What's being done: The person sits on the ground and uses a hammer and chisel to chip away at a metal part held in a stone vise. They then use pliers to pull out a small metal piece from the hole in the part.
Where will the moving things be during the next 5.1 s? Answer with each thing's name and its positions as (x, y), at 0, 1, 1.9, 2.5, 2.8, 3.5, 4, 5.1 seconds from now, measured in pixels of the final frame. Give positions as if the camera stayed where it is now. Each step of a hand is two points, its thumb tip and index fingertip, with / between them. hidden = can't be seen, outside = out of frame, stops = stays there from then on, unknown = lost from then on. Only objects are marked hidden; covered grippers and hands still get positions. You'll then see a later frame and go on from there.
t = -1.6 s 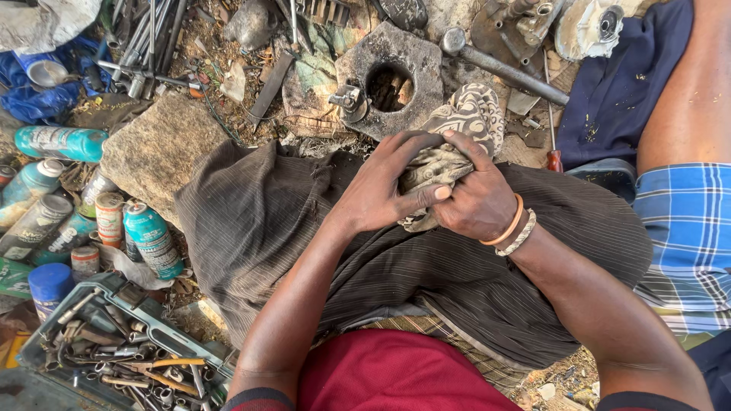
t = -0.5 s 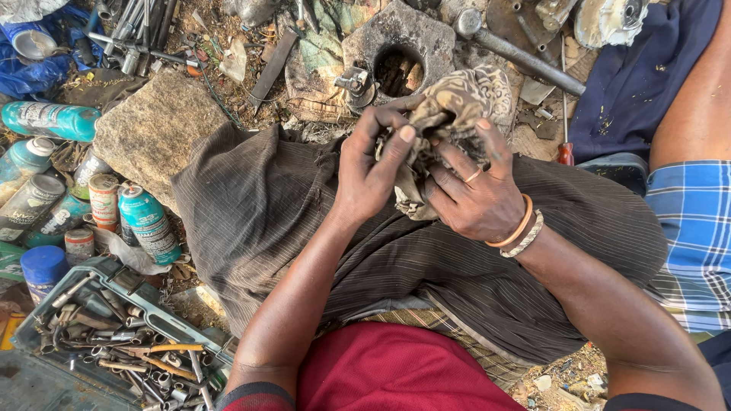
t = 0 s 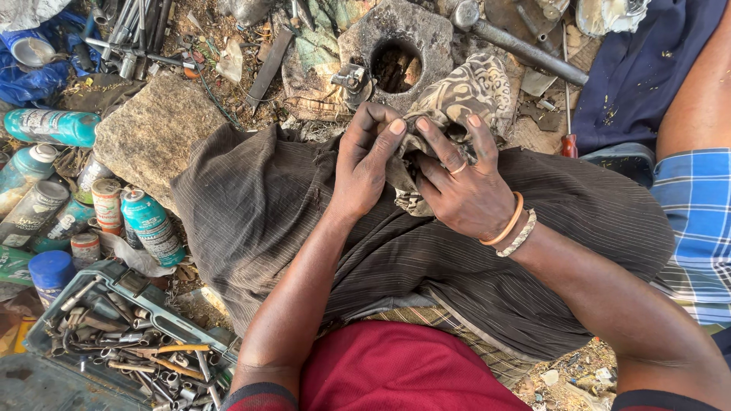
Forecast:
dirty patterned rag: (457, 112) (457, 109) (454, 109) (454, 109) (453, 109) (422, 111) (438, 114) (418, 112)
left hand: (397, 126)/(397, 127) (413, 129)/(403, 125) (413, 127)/(401, 128) (416, 133)/(409, 136) (419, 136)/(410, 138) (398, 127)/(394, 114) (408, 150)/(396, 135) (381, 163)/(378, 126)
right hand: (423, 178)/(423, 172) (427, 181)/(433, 174) (420, 177)/(424, 180) (417, 180)/(420, 183) (417, 179)/(419, 182) (401, 169)/(404, 169) (416, 189)/(411, 179) (422, 193)/(417, 183)

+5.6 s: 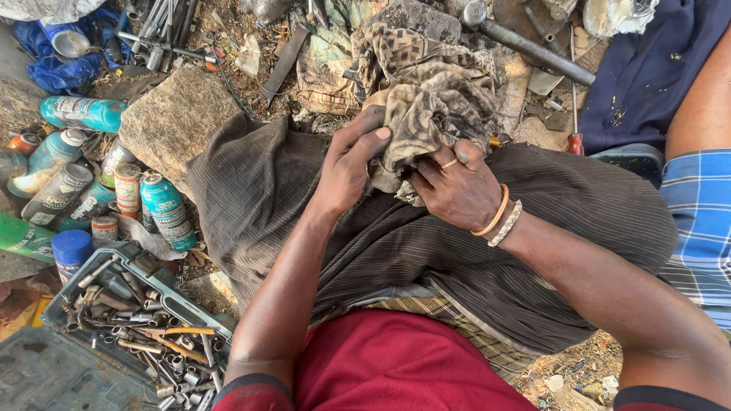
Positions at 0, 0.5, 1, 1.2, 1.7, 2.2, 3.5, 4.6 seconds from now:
dirty patterned rag: (425, 98) (430, 96) (428, 96) (425, 95) (428, 97) (429, 82) (430, 92) (421, 101)
left hand: (381, 135)/(397, 118) (375, 109)/(387, 98) (364, 107)/(377, 102) (357, 107)/(368, 101) (361, 113)/(371, 106) (462, 160)/(468, 136) (394, 125)/(397, 117) (387, 163)/(384, 145)

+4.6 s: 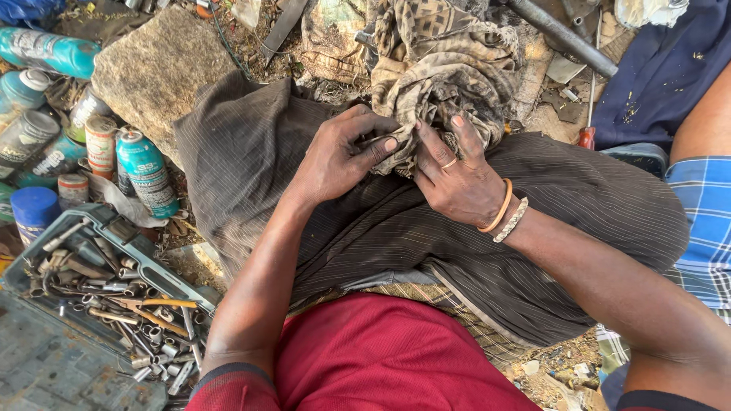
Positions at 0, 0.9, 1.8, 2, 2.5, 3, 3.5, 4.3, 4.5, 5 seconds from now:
dirty patterned rag: (440, 80) (440, 79) (442, 77) (441, 77) (438, 80) (441, 81) (445, 91) (472, 100) (465, 109) (460, 90)
left hand: (399, 145)/(396, 125) (392, 154)/(387, 136) (393, 161)/(388, 142) (394, 177)/(390, 143) (382, 126)/(375, 120) (413, 131)/(407, 111) (430, 171)/(431, 150) (445, 178)/(447, 154) (443, 171)/(446, 153) (456, 175)/(450, 154)
right hand: (428, 175)/(425, 169) (428, 164)/(436, 170) (434, 162)/(437, 163) (436, 156)/(441, 158) (431, 159)/(434, 161) (430, 165)/(428, 156) (422, 169)/(408, 141) (429, 186)/(433, 193) (432, 196)/(433, 195) (432, 180)/(445, 194)

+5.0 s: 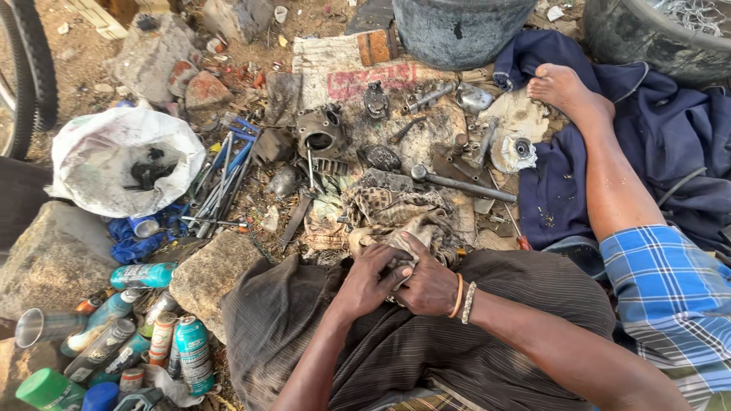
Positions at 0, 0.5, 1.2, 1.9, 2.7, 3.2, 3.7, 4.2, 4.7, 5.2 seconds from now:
dirty patterned rag: (400, 219) (398, 217) (388, 234) (391, 207) (394, 238) (393, 218) (391, 216) (397, 222) (397, 220) (408, 244)
left hand: (410, 273)/(404, 260) (408, 264)/(402, 247) (359, 228)/(325, 197) (301, 282)/(183, 241) (299, 286)/(280, 264) (404, 267)/(403, 247) (381, 242)/(388, 240) (368, 240)/(375, 238) (365, 240)/(370, 235) (389, 260)/(367, 234)
right hand: (402, 286)/(415, 296) (403, 280)/(405, 284) (402, 266)/(398, 258) (405, 270)/(393, 252) (399, 271)/(386, 262) (400, 281)/(399, 282) (394, 285)/(390, 283) (395, 284)/(387, 276) (391, 284)/(388, 277) (412, 260)/(406, 235)

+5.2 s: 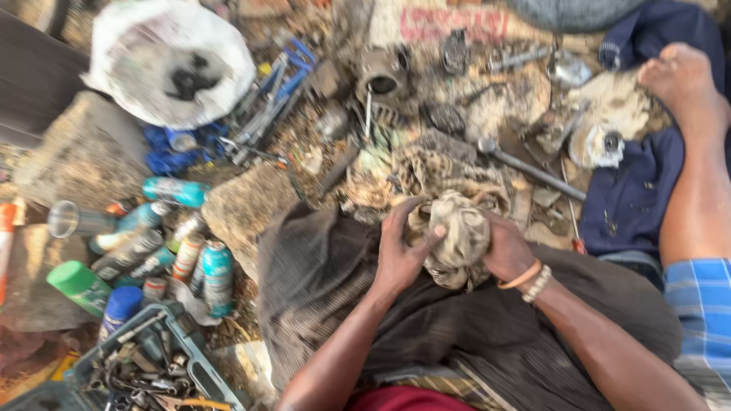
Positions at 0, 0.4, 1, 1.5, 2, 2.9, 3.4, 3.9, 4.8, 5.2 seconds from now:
dirty patterned rag: (452, 219) (420, 228) (235, 247) (311, 246) (160, 206) (218, 212) stops
left hand: (445, 239)/(424, 205) (367, 223)/(378, 218) (81, 298)/(55, 300) (292, 262)/(248, 225) (177, 242)/(147, 225) (330, 182)/(330, 181) (326, 178)/(320, 180) (357, 163)/(364, 140) (472, 216)/(471, 200) (472, 235)/(469, 222)
right hand: (464, 242)/(464, 214) (395, 307)/(395, 276) (424, 289)/(419, 257) (384, 226)/(378, 218) (329, 317)/(321, 307) (475, 238)/(474, 222) (450, 267)/(445, 257) (517, 191)/(521, 190) (490, 219)/(487, 211) (483, 228)/(485, 221)

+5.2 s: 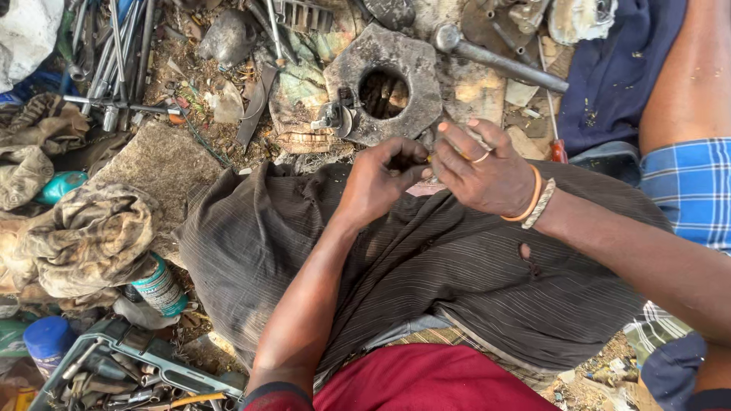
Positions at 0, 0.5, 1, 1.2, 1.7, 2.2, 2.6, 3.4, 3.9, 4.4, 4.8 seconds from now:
steel hammer: (496, 62) (489, 64) (486, 77) (491, 74) (516, 79) (510, 109) (501, 109) (476, 105) (485, 102) (475, 115) (475, 115)
small metal piece: (428, 154) (432, 108) (427, 97) (418, 100) hidden hidden hidden hidden hidden hidden hidden
left hand: (429, 174)/(423, 157) (428, 109)/(437, 104) (427, 103)/(424, 93) (417, 107)/(414, 102) (414, 104)/(411, 99) (410, 111)/(407, 108) (412, 109)/(409, 102) (410, 108)/(406, 105) (407, 113)/(408, 110) stops
right hand: (442, 163)/(443, 155) (484, 81)/(490, 52) (488, 92)/(489, 63) (492, 88)/(500, 78) (498, 100)/(517, 99) (487, 116)/(467, 105) (481, 127)/(479, 105) (459, 119)/(492, 118) (463, 117)/(491, 115) (462, 127)/(493, 126) (462, 127)/(496, 129)

